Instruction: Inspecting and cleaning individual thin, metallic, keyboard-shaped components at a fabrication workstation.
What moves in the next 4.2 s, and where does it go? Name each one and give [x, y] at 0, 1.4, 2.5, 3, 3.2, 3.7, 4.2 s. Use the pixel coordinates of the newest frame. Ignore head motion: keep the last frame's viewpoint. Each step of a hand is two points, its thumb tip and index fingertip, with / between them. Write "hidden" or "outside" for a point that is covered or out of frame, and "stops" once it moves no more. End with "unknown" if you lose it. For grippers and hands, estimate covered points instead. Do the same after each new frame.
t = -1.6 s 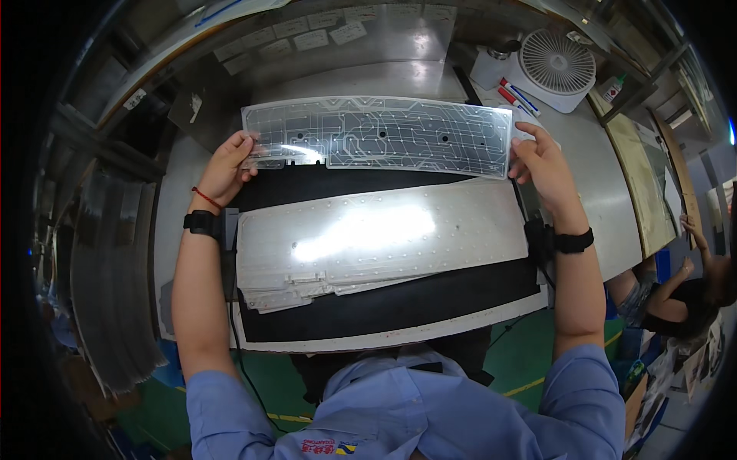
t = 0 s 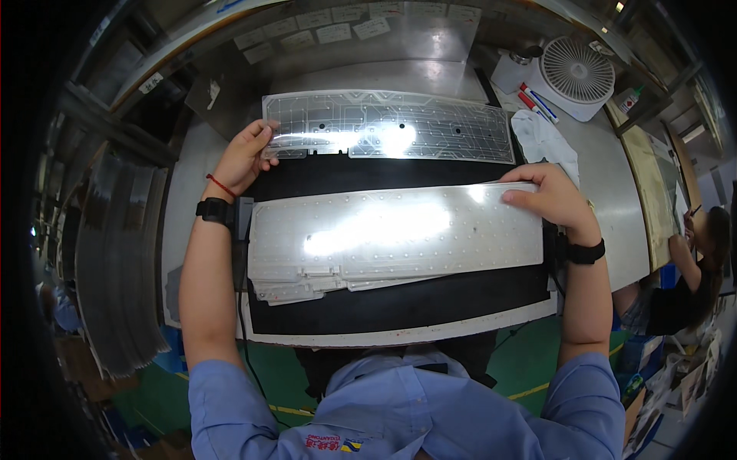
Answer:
clear keyboard circuit membrane sheet: [391, 125] [396, 116] [404, 162] [400, 160] [400, 163] [397, 161] [377, 193]
white wiping cloth: [544, 140] [560, 141] [529, 96] [525, 96] [519, 93] [459, 135] [424, 169]
left hand: [268, 127]/[280, 127] [268, 122]/[278, 123] [282, 138]/[303, 136] [274, 135]/[298, 128] [284, 146]/[297, 135] [286, 162]/[298, 128] [288, 184]/[306, 146]
right hand: [506, 196]/[503, 186] [584, 131]/[582, 132] [532, 64]/[530, 63] [535, 67]/[524, 54] [533, 64]/[522, 50] [459, 116]/[443, 103] [387, 206]/[363, 196]

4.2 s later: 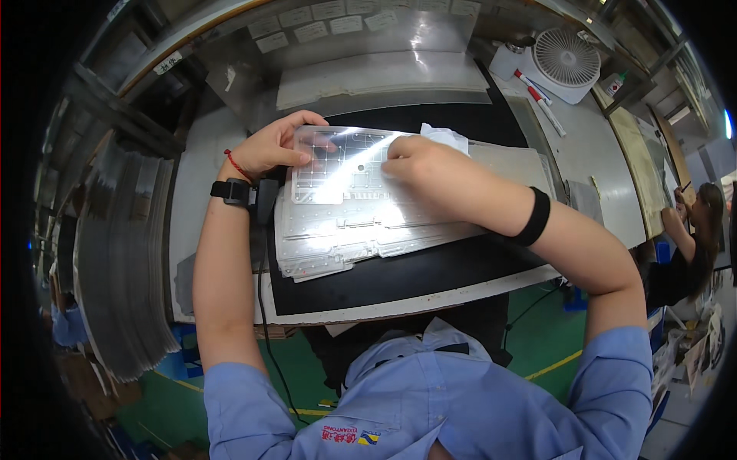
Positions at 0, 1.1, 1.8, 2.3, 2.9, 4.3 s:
clear keyboard circuit membrane sheet: [397, 168] [396, 165] [424, 172] [421, 174] [414, 166] [424, 125]
white wiping cloth: [444, 140] [447, 145] [557, 121] [541, 128] stops
left hand: [312, 160]/[326, 126] [313, 162]/[326, 128] [306, 155]/[318, 122] [303, 153]/[316, 120] [294, 150]/[306, 118] [291, 117]/[302, 117]
right hand: [411, 177]/[388, 168] [411, 193]/[385, 187] [578, 93]/[579, 78] [593, 182]/[597, 180] [539, 147]/[540, 116] [531, 118]/[525, 119]

